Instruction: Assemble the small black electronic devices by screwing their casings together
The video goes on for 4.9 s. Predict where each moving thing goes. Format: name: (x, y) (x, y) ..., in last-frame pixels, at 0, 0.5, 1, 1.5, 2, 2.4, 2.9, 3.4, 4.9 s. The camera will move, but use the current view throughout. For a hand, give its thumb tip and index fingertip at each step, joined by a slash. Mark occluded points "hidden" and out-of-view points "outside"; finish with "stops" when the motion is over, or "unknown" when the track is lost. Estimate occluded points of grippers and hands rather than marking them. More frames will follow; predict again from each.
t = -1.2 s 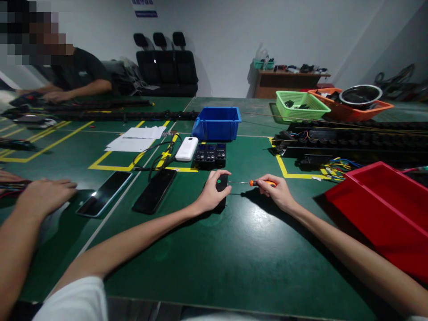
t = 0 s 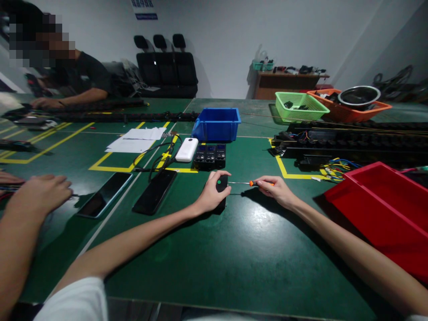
right hand: (258, 182)/(253, 185) (258, 186)/(253, 183) (260, 180)/(252, 186) (259, 187)/(250, 184) (257, 190)/(250, 182) (257, 183)/(248, 185) (255, 191)/(248, 187) stops

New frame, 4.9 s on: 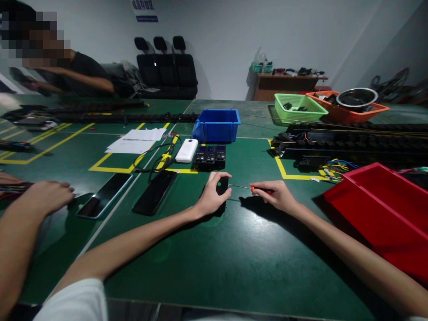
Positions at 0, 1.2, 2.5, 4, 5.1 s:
right hand: (255, 192)/(249, 187) (256, 190)/(250, 185) (253, 189)/(248, 190) (263, 178)/(256, 180) (256, 192)/(252, 187)

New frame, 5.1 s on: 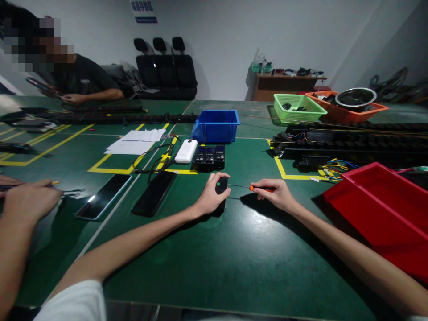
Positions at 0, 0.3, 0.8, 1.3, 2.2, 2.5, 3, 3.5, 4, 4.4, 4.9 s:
right hand: (255, 192)/(251, 187) (255, 194)/(251, 188) (264, 175)/(258, 182) (257, 180)/(257, 187) (259, 182)/(255, 186) (259, 182)/(256, 188) (258, 183)/(257, 190) (258, 185)/(255, 188) (257, 187)/(255, 186) (256, 185)/(251, 189) (256, 191)/(249, 186)

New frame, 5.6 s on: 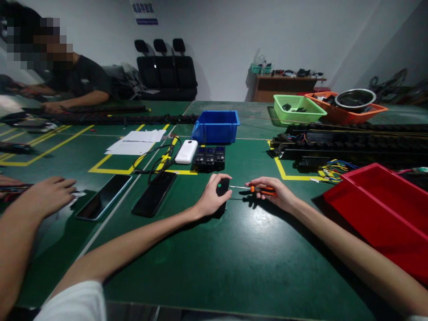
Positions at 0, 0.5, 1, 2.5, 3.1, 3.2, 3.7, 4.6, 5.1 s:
small black electronic device: (223, 187) (223, 187) (223, 187) (223, 186) (222, 187) (222, 187) (222, 186) (228, 192) (232, 192)
orange and black screwdriver: (253, 189) (252, 190) (253, 190) (253, 183) (253, 184) (253, 183) (252, 181) (258, 177) (258, 177)
left hand: (230, 190)/(232, 180) (230, 190)/(232, 180) (230, 191)/(232, 180) (230, 189)/(231, 180) (230, 188)/(231, 179) (230, 188)/(231, 179) (226, 187)/(228, 175) (226, 198)/(235, 176) (234, 208)/(235, 175)
right hand: (258, 182)/(251, 184) (253, 192)/(248, 189) (253, 195)/(248, 189) (264, 176)/(258, 179) (261, 179)/(262, 181) (261, 180)/(262, 181) (260, 183)/(259, 183) (263, 178)/(264, 176) (265, 177)/(265, 176)

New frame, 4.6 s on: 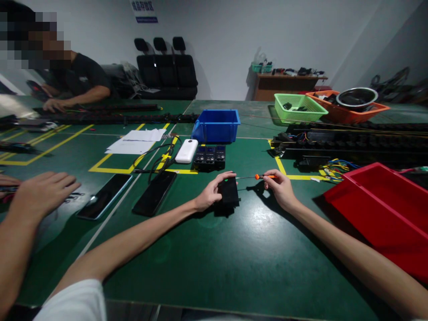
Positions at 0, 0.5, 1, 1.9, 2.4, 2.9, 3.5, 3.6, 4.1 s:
small black electronic device: (228, 192) (232, 191) (225, 178) (222, 185) stops
left hand: (226, 197)/(236, 176) (234, 208)/(235, 174) (228, 184)/(232, 179) (229, 181)/(230, 178) (229, 181)/(229, 177) (229, 181)/(227, 176) (231, 185)/(226, 175) (232, 186)/(225, 172) (234, 190)/(224, 170)

